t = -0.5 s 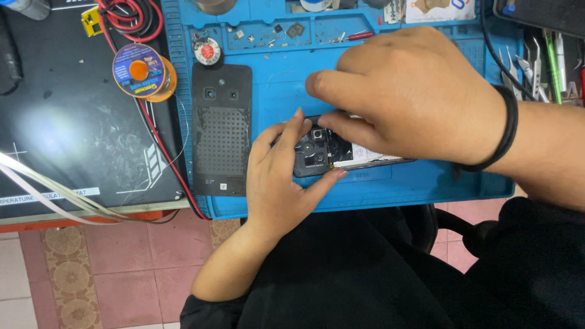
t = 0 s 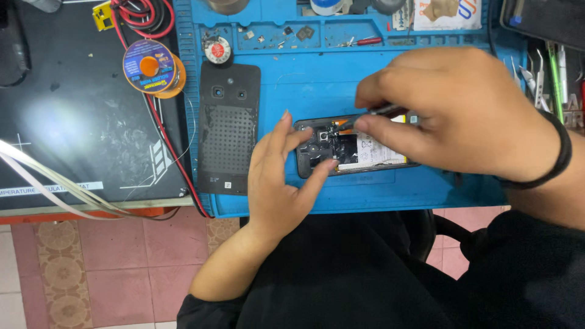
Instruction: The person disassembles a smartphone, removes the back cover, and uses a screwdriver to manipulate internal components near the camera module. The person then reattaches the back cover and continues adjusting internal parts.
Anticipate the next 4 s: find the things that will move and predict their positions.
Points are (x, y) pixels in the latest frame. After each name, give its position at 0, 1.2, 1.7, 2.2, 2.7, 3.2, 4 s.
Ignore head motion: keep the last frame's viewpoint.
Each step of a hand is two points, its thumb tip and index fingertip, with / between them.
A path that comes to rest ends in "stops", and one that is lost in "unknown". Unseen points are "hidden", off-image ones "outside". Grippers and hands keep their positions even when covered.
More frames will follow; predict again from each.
black precision screwdriver: (366, 117) (295, 66) (342, 123) (352, 120) (348, 125) (360, 124) (356, 131)
left hand: (331, 163)/(287, 113) (300, 152)/(261, 126) (301, 152)/(256, 130) (304, 156)/(263, 130) (306, 155)/(288, 149) (306, 159)/(293, 156) (309, 160)/(265, 135)
right hand: (360, 132)/(366, 106) (287, 71)/(299, 61) (338, 130)/(351, 110) (350, 126)/(360, 109) (341, 130)/(356, 111) (363, 125)/(370, 112) (361, 142)/(370, 121)

